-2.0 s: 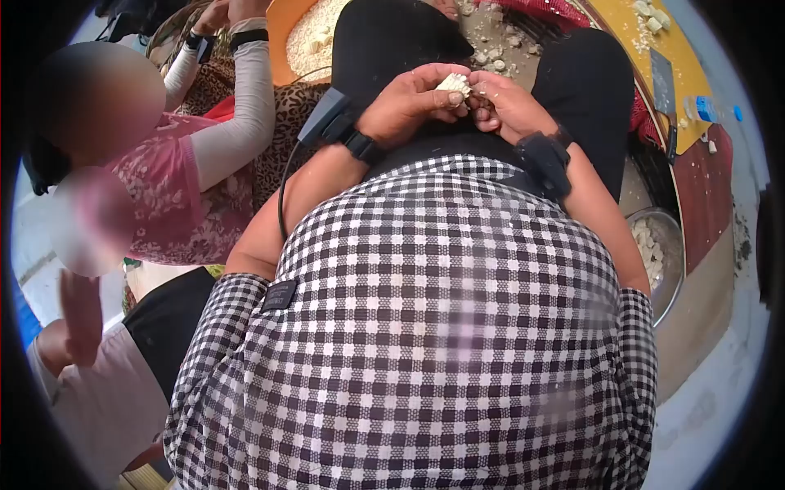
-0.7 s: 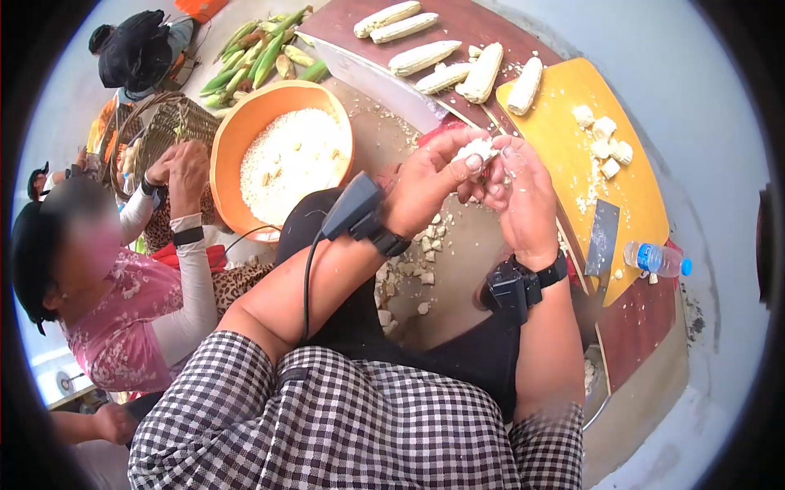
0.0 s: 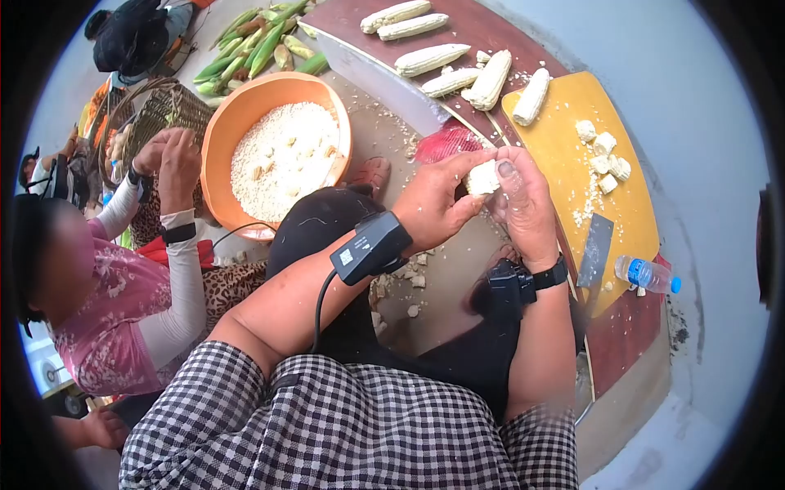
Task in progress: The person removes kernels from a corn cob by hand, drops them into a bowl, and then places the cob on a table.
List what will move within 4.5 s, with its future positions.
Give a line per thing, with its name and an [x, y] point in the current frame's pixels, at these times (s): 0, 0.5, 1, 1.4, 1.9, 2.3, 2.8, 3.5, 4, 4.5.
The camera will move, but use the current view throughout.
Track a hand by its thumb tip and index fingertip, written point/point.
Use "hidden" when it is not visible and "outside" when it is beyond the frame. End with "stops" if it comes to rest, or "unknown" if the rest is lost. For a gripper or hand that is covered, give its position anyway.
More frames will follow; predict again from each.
short white corn cob piece: [482, 178] [479, 171] [468, 172] [461, 164] [462, 154] [462, 150] [431, 165] [308, 266] [304, 315] [301, 319]
left hand: [477, 199]/[493, 149] [467, 189]/[486, 144] [462, 180]/[473, 143] [450, 178]/[454, 135] [432, 161]/[428, 140] [426, 163]/[422, 142] [423, 181]/[423, 165] [315, 280]/[316, 271] [313, 326]/[313, 301] [315, 348]/[315, 324]
right hand: [503, 164]/[493, 165] [503, 152]/[483, 153] [482, 153]/[470, 157] [470, 145]/[455, 153] [483, 139]/[466, 142] [484, 142]/[471, 142] [442, 155]/[435, 156] [318, 251]/[317, 254] [314, 317]/[308, 315] [314, 289]/[306, 298]

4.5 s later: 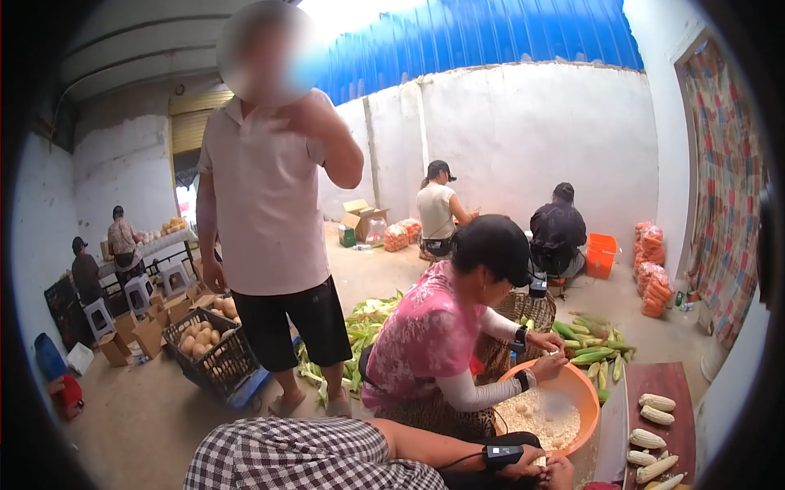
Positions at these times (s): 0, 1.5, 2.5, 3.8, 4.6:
left hand: [539, 470]/[545, 467] [539, 459]/[554, 447] stops
right hand: [552, 461]/[546, 460] [557, 445]/[548, 450] stops

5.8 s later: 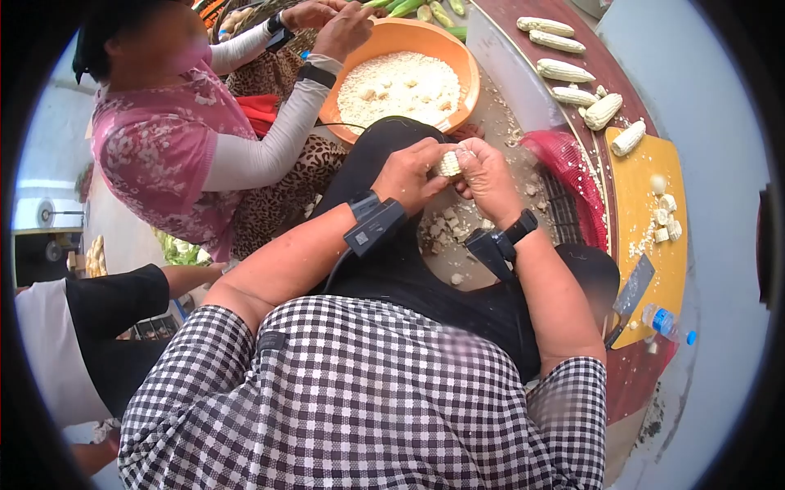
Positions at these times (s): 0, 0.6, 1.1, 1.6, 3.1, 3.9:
right hand: [457, 148]/[454, 158] [463, 145]/[455, 152] [459, 164]/[453, 166] [462, 144]/[450, 151] stops

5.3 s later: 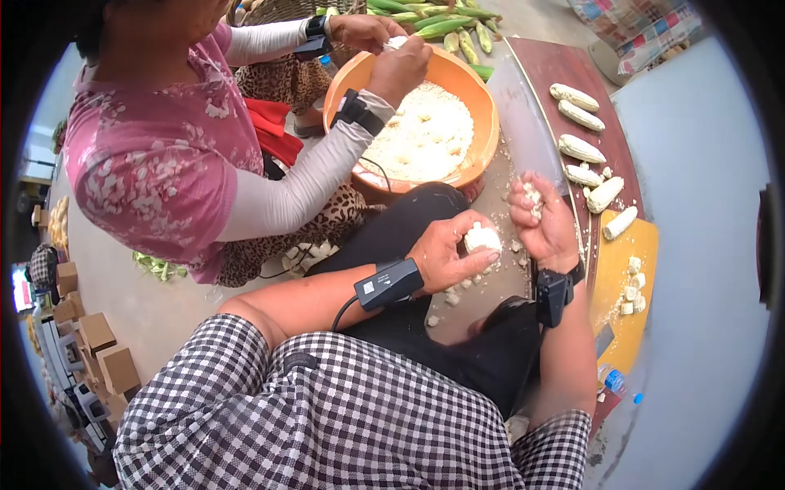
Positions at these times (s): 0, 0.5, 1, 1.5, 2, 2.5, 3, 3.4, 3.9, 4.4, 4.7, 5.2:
short white corn cob piece: [481, 241] [470, 222] [485, 248] [515, 288] [517, 288] [515, 283] [507, 269] [511, 264] [500, 267] [505, 269] [500, 263] [502, 256]
left hand: [492, 257]/[492, 239] [480, 239]/[489, 214] [488, 265]/[489, 238] [515, 302]/[515, 281] [513, 297]/[516, 279] [517, 296]/[517, 280] [507, 279]/[503, 265] [508, 275]/[504, 261] [502, 277]/[499, 261] [504, 278]/[499, 263] [505, 273]/[503, 257] [508, 270]/[511, 251]
right hand: [540, 175]/[528, 176] [477, 94]/[476, 97] [517, 236]/[495, 237] [539, 278]/[517, 277] [543, 285]/[525, 284] [538, 274]/[520, 271] [528, 263]/[509, 258] [535, 252]/[509, 257] [519, 257]/[503, 256] [512, 262]/[499, 258] [514, 259]/[502, 251] [519, 240]/[501, 242]

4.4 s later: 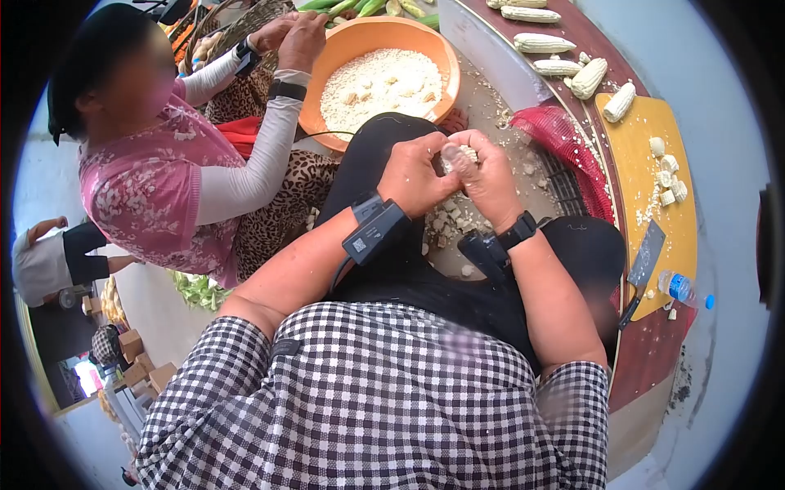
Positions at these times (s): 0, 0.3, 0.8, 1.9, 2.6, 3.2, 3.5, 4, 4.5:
short white corn cob piece: [459, 157] [451, 154] [454, 147] [402, 117] [441, 179] [468, 230] [503, 222] hidden hidden
left hand: [462, 167]/[452, 155] [461, 161]/[455, 147] [462, 156]/[461, 139] [409, 126]/[416, 100] [477, 210]/[484, 195] [469, 249]/[483, 226] [508, 234]/[517, 226] [609, 142]/[613, 140] [604, 157]/[605, 160]
right hand: [453, 142]/[449, 150] [459, 140]/[452, 142] [468, 126]/[450, 136] [397, 33]/[388, 40] [512, 208]/[504, 189] [546, 211]/[540, 195] [575, 253]/[565, 232] [652, 159]/[646, 144] [661, 188]/[666, 189]

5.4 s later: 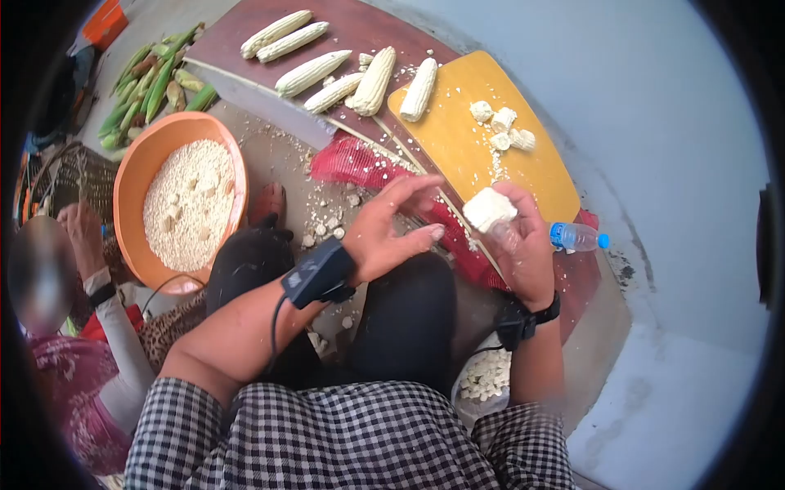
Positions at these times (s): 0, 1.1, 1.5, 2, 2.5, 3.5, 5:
short white corn cob piece: [488, 209] [304, 186] [318, 176] [321, 173] [338, 187] [328, 189] [312, 194]
left hand: [438, 237]/[438, 178] [320, 202]/[328, 156] [336, 194]/[337, 149] [335, 187]/[338, 145] [350, 199]/[352, 159] [345, 204]/[343, 158] [333, 205]/[321, 166]
right hand: [492, 222]/[497, 187] [333, 196]/[332, 177] [353, 167]/[346, 169] [362, 157]/[350, 166] [366, 163]/[352, 176] [355, 162]/[340, 173] [338, 164]/[325, 180]

